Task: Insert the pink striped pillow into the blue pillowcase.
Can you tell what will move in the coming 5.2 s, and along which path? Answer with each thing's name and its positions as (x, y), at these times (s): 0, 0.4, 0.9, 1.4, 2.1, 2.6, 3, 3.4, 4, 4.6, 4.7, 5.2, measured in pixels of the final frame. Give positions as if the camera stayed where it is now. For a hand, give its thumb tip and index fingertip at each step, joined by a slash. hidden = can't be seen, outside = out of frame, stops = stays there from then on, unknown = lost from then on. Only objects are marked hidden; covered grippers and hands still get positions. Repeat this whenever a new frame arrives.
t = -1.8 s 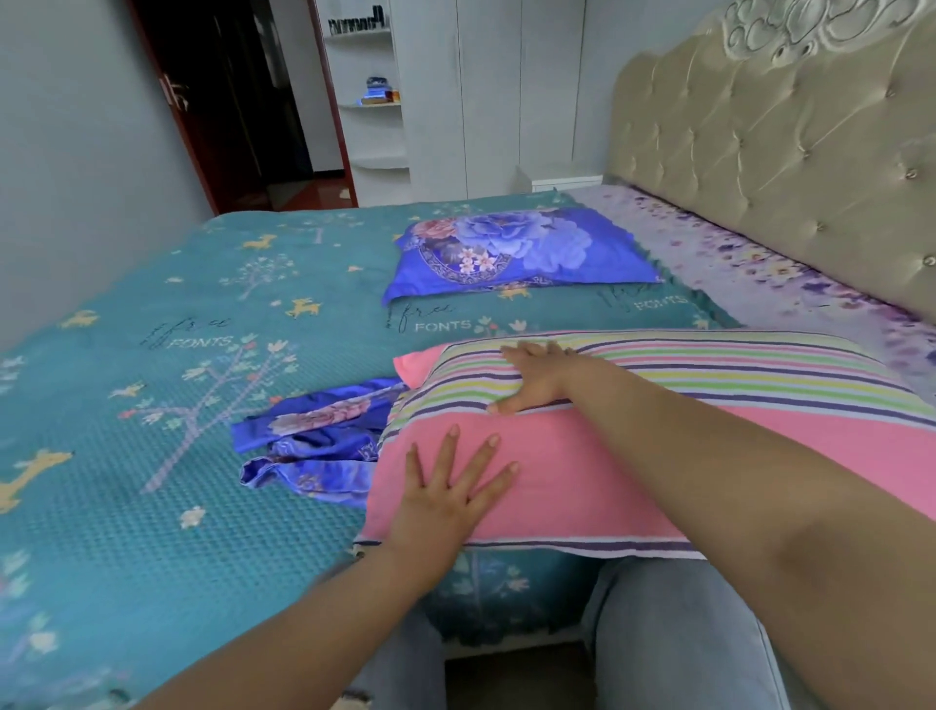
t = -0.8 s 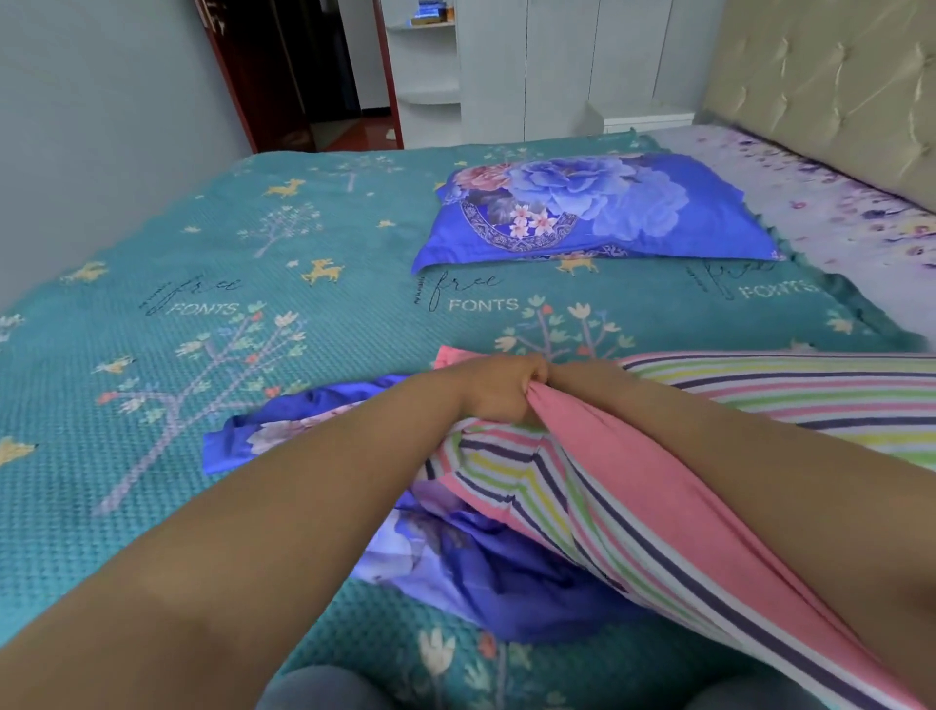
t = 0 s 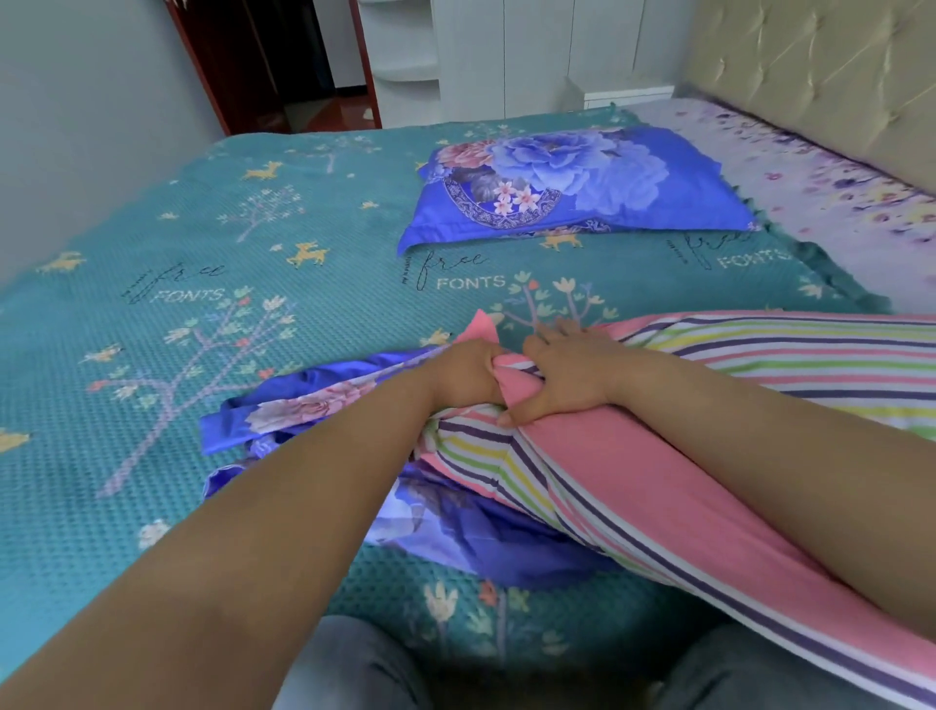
pink striped pillow: (746, 395) (776, 454) (804, 472) (812, 472) (807, 467) (804, 465) (808, 483) (807, 463) (810, 470) (799, 467) (804, 473) (833, 483)
blue floral pillowcase: (417, 498) (417, 498) (417, 498) (411, 470) (368, 467) (370, 473) (343, 424) (446, 416) (418, 481) (454, 480) (483, 487) (437, 465)
left hand: (520, 400)/(517, 384) (503, 444)/(499, 432) (467, 372)/(470, 356) (408, 449)/(375, 407) (358, 342)/(360, 360) (359, 423)/(380, 342) (359, 305)/(351, 311) (495, 321)/(513, 296) (394, 403)/(372, 387) (478, 376)/(498, 382) (528, 379)/(549, 382) (444, 328)/(418, 334)
right hand: (501, 423)/(520, 350) (502, 481)/(497, 360) (533, 432)/(553, 403) (584, 396)/(606, 383) (546, 440)/(565, 375) (546, 419)/(569, 352) (514, 492)/(503, 424) (517, 463)/(516, 401) (531, 406)/(575, 298) (525, 393)/(584, 294) (530, 390)/(592, 294) (515, 427)/(580, 304)

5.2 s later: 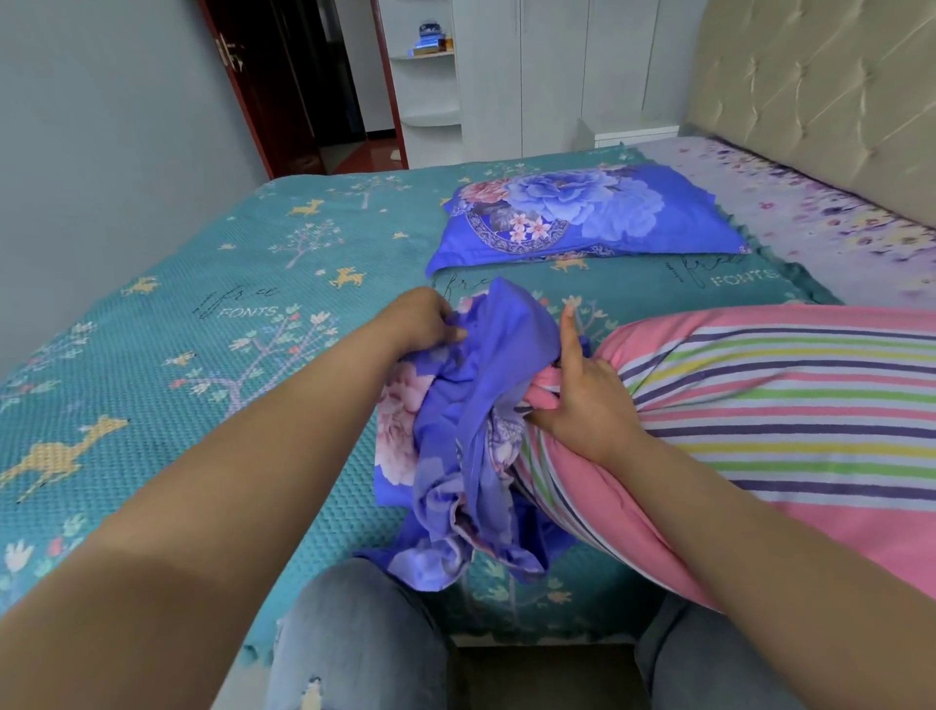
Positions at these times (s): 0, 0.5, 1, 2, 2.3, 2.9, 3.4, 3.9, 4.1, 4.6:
pink striped pillow: (760, 432) (769, 441) (763, 434) (731, 418) (740, 424) (736, 421) (729, 425) (733, 429) (738, 429) (736, 435)
blue floral pillowcase: (461, 432) (472, 434) (468, 435) (472, 421) (517, 419) (492, 420) (494, 446) (490, 438) (479, 432) (483, 431)
left hand: (467, 325)/(446, 331) (529, 283)/(520, 294) (516, 284)/(513, 282) (480, 349)/(470, 359) (524, 347)/(517, 367) (504, 390)/(489, 377) (519, 393)/(511, 424) (492, 366)/(478, 356) (484, 340)/(462, 354) (459, 333)/(449, 334)
right hand: (522, 401)/(570, 304) (517, 418)/(538, 336) (510, 431)/(516, 374) (519, 405)/(537, 380) (550, 375)/(549, 365) (516, 397)/(540, 306) (530, 391)/(505, 355) (526, 394)/(511, 360) (530, 402)/(513, 362) (529, 413)/(511, 365)

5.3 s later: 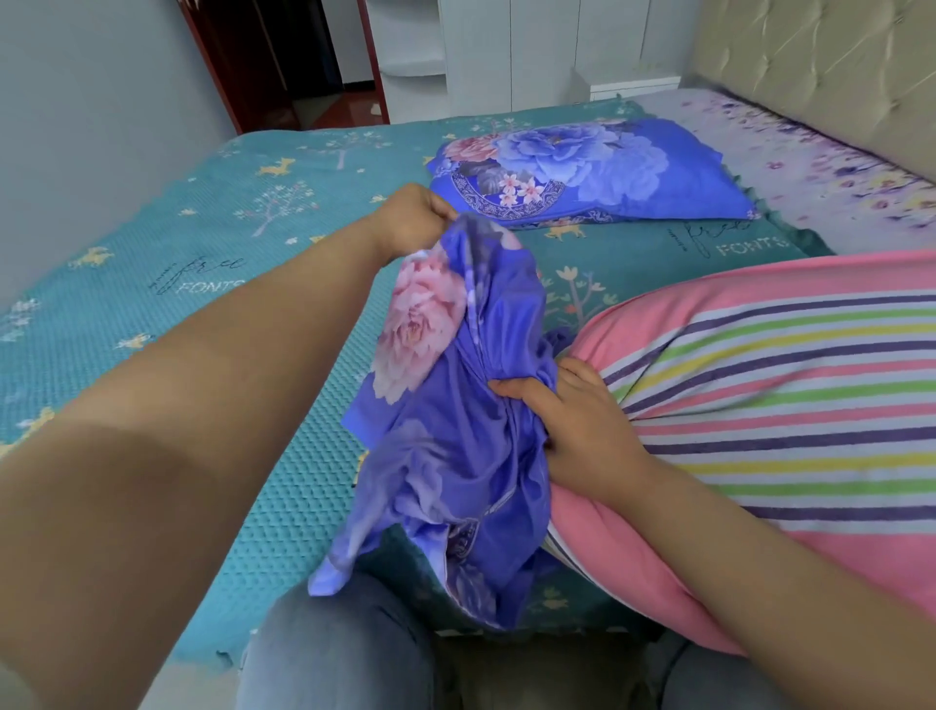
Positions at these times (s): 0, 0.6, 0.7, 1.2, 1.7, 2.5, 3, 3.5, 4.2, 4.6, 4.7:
pink striped pillow: (753, 439) (750, 435) (744, 431) (754, 424) (761, 425) (743, 425) (746, 426) (747, 428) (740, 428) stops
left hand: (451, 238)/(462, 243) (403, 217)/(377, 259) (408, 310)/(368, 356) (454, 308)/(461, 331) (462, 363)/(453, 377) (425, 330)/(384, 276) (419, 335)/(424, 325) (406, 390)/(412, 401) (451, 365)/(447, 364) (476, 310)/(492, 318) (459, 334)/(454, 318)
right hand: (509, 430)/(499, 376) (519, 413)/(508, 357) (519, 409)/(507, 355) (519, 388)/(524, 352) (516, 393)/(519, 351) (515, 404)/(516, 360) (515, 402)/(517, 360) (519, 407)/(518, 360) (521, 405)/(520, 361) (527, 397)/(537, 361) (526, 398)/(534, 356)

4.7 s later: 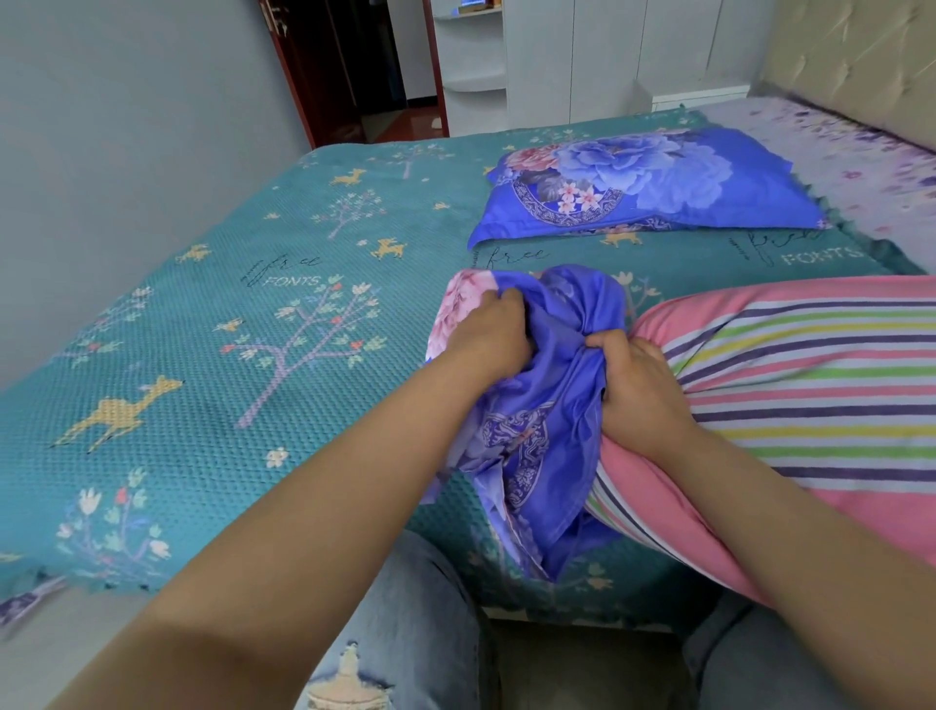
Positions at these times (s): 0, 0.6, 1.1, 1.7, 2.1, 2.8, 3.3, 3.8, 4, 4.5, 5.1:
pink striped pillow: (790, 417) (807, 420) (795, 421) (799, 419) (803, 418) (754, 447) (749, 454) (745, 459) (739, 455) (759, 461) (740, 464)
blue floral pillowcase: (534, 398) (549, 410) (533, 401) (538, 405) (541, 411) (520, 363) (520, 381) (526, 411) (547, 406) (546, 404) (543, 415)
left hand: (522, 322)/(517, 309) (578, 352)/(580, 339) (508, 341)/(490, 359) (506, 316)/(485, 336) (552, 351)/(524, 356) (523, 263)/(525, 254) unknown
right hand: (582, 381)/(590, 345) (582, 377)/(609, 306) (574, 388)/(575, 346) (575, 384)/(576, 342) (567, 383)/(577, 339) (580, 222)/(584, 239) (619, 262)/(666, 282) (603, 305)/(624, 320) (630, 268)/(635, 269) (692, 267)/(702, 252) (559, 266)/(559, 281)

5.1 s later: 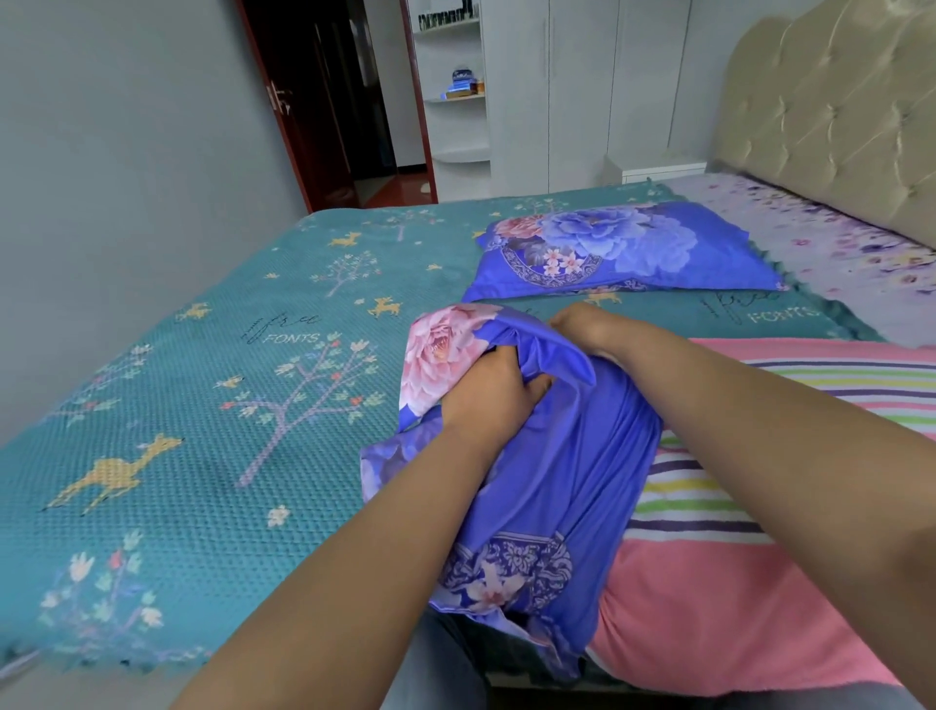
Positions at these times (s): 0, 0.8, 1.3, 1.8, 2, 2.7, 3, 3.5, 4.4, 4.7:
pink striped pillow: (724, 512) (738, 511) (730, 510) (732, 492) (684, 485) (680, 493) (698, 505) (725, 479) (744, 505) (752, 487)
blue floral pillowcase: (541, 468) (548, 450) (540, 463) (521, 419) (486, 451) (460, 466) (465, 470) (469, 450) (497, 450) (486, 437)
left hand: (545, 366)/(517, 372) (513, 338)/(502, 341) (517, 342)/(508, 346) (465, 328)/(464, 339) (443, 360)/(440, 360) (409, 470)/(377, 449) (457, 509)/(431, 486) (545, 477)/(541, 483) (458, 442)/(444, 472) (406, 348)/(414, 359)
right hand: (550, 330)/(551, 343) (631, 308)/(651, 315) (578, 325)/(589, 338) (675, 302)/(693, 301) (599, 337)/(626, 314) (522, 483)/(554, 463) (504, 541)/(529, 542) (561, 482)/(534, 483) (513, 515)/(535, 565) (550, 535)/(562, 533)

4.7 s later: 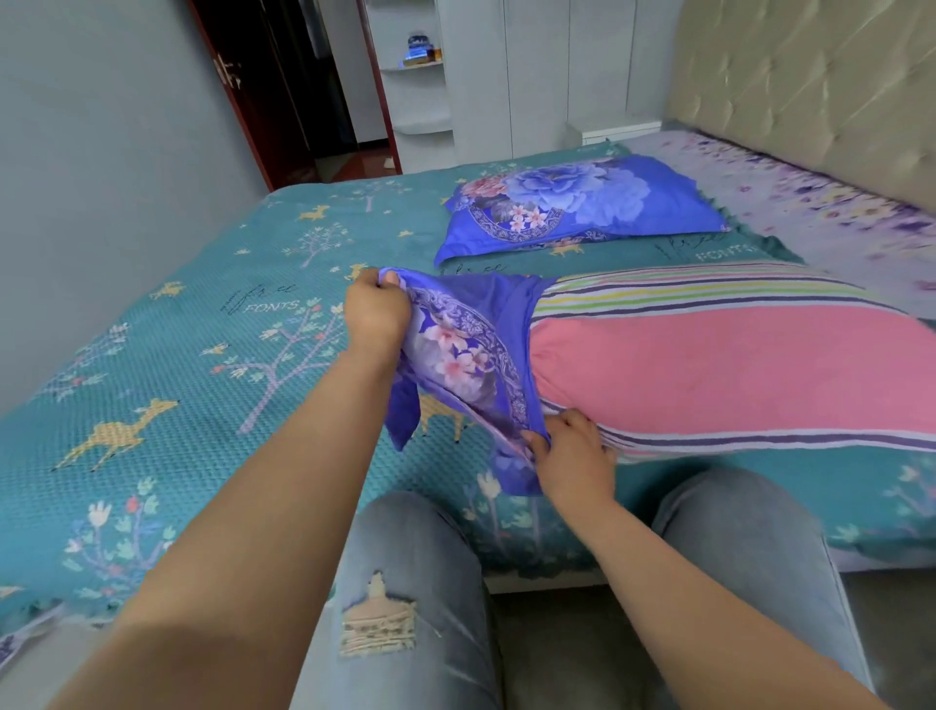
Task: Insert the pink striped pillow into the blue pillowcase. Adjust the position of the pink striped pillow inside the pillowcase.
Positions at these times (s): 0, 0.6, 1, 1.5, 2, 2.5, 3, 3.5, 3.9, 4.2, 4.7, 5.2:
pink striped pillow: (680, 359) (709, 312) (737, 344) (724, 214) (595, 297) (564, 289) (492, 312) (540, 335) (540, 325) stops
blue floral pillowcase: (465, 351) (496, 371) (501, 387) (498, 280) (434, 341) (450, 327) (411, 355) (424, 379) (421, 379) (424, 374) (430, 355) (419, 363)
left hand: (389, 277)/(397, 288) (384, 341)/(386, 353) (531, 431)/(534, 334) (473, 271)/(495, 241) (406, 348)/(358, 337) (401, 374)/(404, 349) (336, 373)/(333, 345) (395, 392)/(386, 396) (391, 387)/(382, 401) (374, 360)/(370, 375) (428, 350)/(419, 359) (392, 401)/(388, 415)
right hand: (525, 428)/(536, 429) (623, 371)/(638, 410) (637, 363)/(628, 383) (610, 274)/(610, 266) (538, 356)/(548, 399) (526, 355)/(538, 375) (453, 348)/(460, 349) (447, 391)/(462, 337) (442, 408)/(460, 338) (441, 399)/(460, 333) (447, 372)/(464, 326) (427, 398)/(428, 384)

